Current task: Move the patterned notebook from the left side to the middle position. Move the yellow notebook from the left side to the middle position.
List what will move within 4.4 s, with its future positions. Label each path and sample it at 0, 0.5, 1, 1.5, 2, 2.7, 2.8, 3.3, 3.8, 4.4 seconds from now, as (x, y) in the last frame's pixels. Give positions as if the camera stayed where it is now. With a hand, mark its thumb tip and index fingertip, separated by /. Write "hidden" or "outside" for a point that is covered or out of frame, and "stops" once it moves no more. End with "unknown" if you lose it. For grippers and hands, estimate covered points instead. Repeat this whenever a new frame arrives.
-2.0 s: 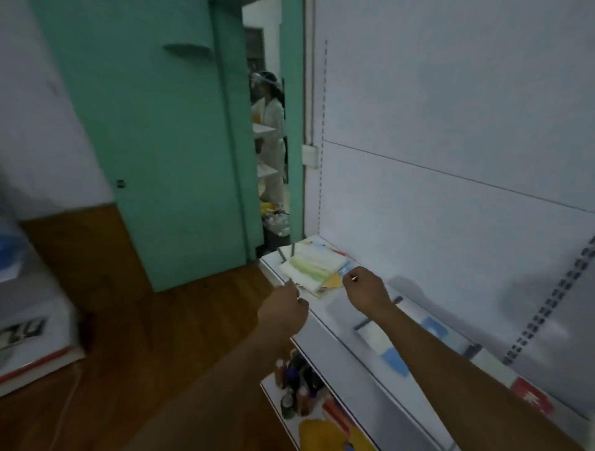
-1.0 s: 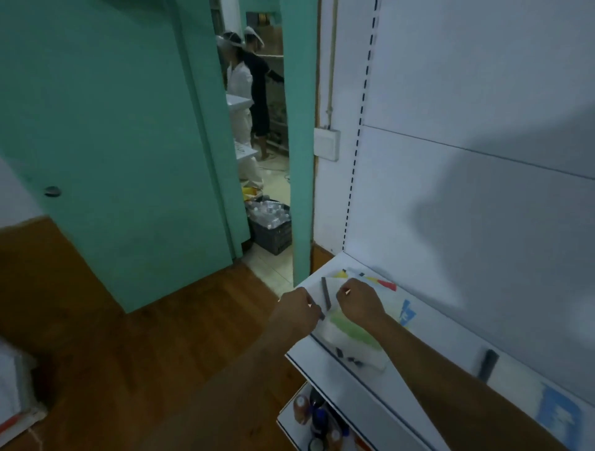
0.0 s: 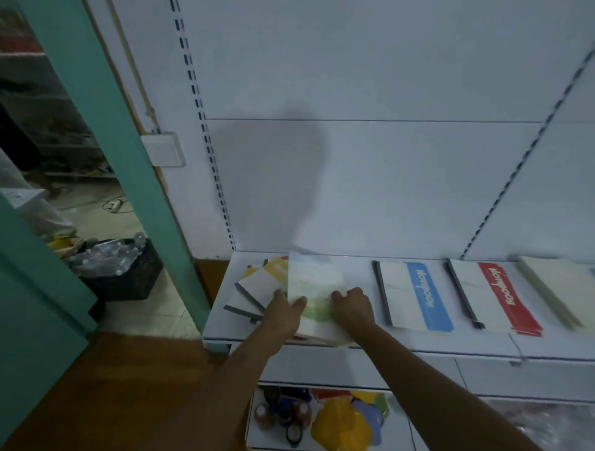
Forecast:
green landscape patterned notebook: (317, 297) (485, 312) outside outside outside outside outside outside stops
left hand: (302, 294)/(289, 295) (471, 314)/(450, 306) outside outside outside outside outside outside outside (255, 403)/(258, 404)
right hand: (335, 293)/(344, 299) (521, 320)/(516, 321) outside outside outside outside outside outside (464, 361)/(457, 365) (253, 339)/(252, 342)

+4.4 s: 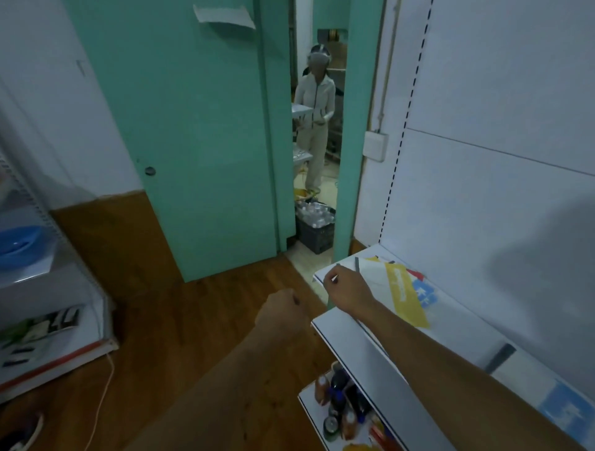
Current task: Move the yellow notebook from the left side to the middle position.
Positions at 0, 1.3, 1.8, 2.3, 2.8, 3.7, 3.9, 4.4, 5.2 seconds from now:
yellow-striped notebook: (390, 290) (379, 290) (384, 304) (493, 384) outside (379, 285) (393, 291) (552, 426) hidden
yellow-striped notebook: (339, 247) (339, 247) (339, 247) (339, 247) (339, 247) (339, 249) (351, 249) (444, 309) hidden
left hand: (300, 303)/(301, 306) (359, 297)/(354, 291) (359, 296)/(358, 296) (440, 353)/(446, 348) (463, 435)/(469, 431) (355, 287)/(354, 288) (364, 285)/(364, 284) (483, 382)/(502, 363) unknown
right hand: (326, 276)/(326, 280) (383, 298)/(416, 301) (393, 310)/(409, 319) (510, 404)/(526, 428) outside (393, 289)/(414, 294) (403, 295)/(421, 305) outside unknown

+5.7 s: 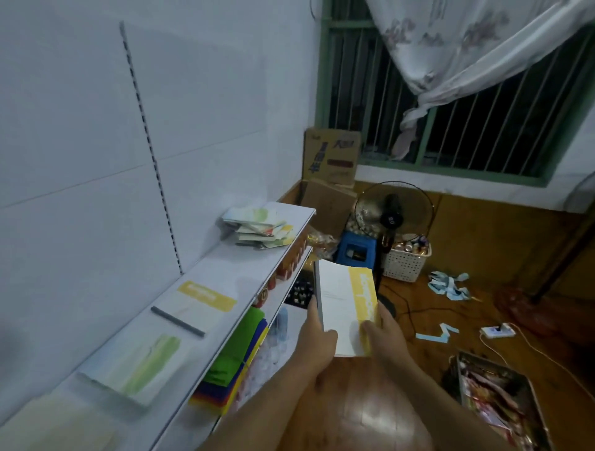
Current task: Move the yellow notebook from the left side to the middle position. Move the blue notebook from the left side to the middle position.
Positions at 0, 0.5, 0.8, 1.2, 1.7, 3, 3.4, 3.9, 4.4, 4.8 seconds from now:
yellow-striped notebook: (347, 308) (286, 243) (234, 250) (200, 292) (201, 292) hidden hidden hidden hidden hidden
left hand: (329, 332)/(316, 293) (279, 268)/(256, 250) (231, 277)/(215, 268) (204, 312)/(171, 318) (185, 313)/(174, 324) unknown
right hand: (365, 320)/(372, 298) (296, 252)/(294, 236) (243, 258)/(237, 251) (213, 300)/(211, 285) (190, 302)/(186, 288) unknown

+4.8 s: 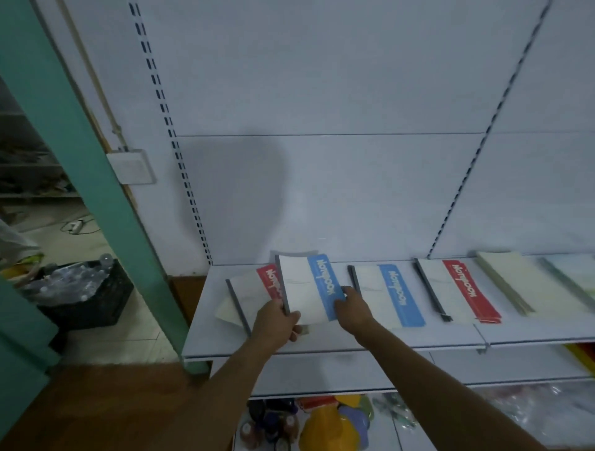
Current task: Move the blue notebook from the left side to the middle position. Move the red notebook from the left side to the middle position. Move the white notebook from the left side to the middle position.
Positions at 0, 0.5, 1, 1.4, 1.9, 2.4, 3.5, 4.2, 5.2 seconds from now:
blue-striped notebooks: (310, 288) (383, 293) stops
red-striped notebook: (256, 293) (256, 293) (270, 295) (263, 302) (335, 285) (592, 364) (496, 278) (457, 291) (457, 291)
plain cream-white notebooks: (229, 312) (229, 312) (229, 312) (229, 312) (229, 312) (229, 312) (229, 312) (229, 312) (260, 310)
left hand: (294, 313)/(292, 312) (375, 307)/(362, 307) (294, 288)/(280, 286) (264, 321)/(241, 312) (318, 285)/(311, 284) (556, 353)/(546, 340) (481, 280)/(468, 272) (429, 281)/(420, 285) (246, 322)/(246, 332)
right hand: (338, 297)/(337, 291) (408, 302)/(412, 300) (317, 287)/(320, 283) (277, 306)/(291, 304) (354, 291)/(360, 297) outside (519, 275)/(525, 275) (431, 278)/(427, 265) (270, 286)/(277, 281)

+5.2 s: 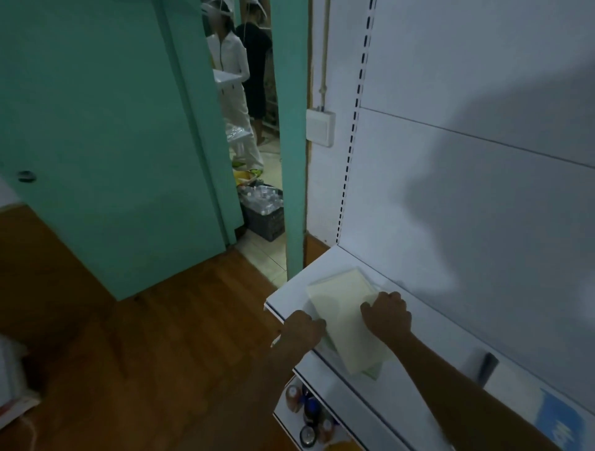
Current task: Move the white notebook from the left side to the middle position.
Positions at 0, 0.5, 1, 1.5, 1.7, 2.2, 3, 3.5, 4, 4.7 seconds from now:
plain cream-white notebooks: (346, 316) (345, 312) (470, 366) hidden hidden hidden hidden hidden hidden outside
left hand: (322, 317)/(317, 326) (329, 286)/(319, 283) (458, 333)/(462, 322) unknown
right hand: (368, 302)/(380, 303) (362, 291)/(379, 299) (519, 373)/(536, 396) unknown

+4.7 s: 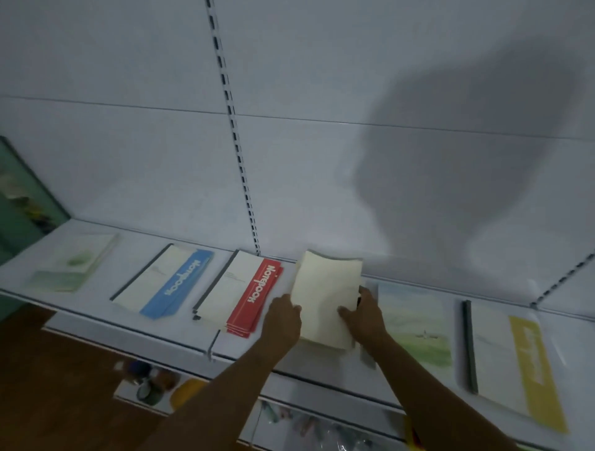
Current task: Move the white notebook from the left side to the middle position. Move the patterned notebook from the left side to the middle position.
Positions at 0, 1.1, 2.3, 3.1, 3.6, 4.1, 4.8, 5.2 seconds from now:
pale notebook with green tree pattern: (74, 261) (74, 261) (76, 265) (78, 263) (97, 296) outside outside outside
left hand: (297, 302)/(291, 301) outside (14, 255)/(23, 253) (37, 246)/(46, 247) (60, 280)/(80, 264) outside outside outside
right hand: (338, 309)/(353, 290) outside (61, 246)/(82, 245) (60, 263)/(80, 273) (69, 298)/(95, 305) outside unknown

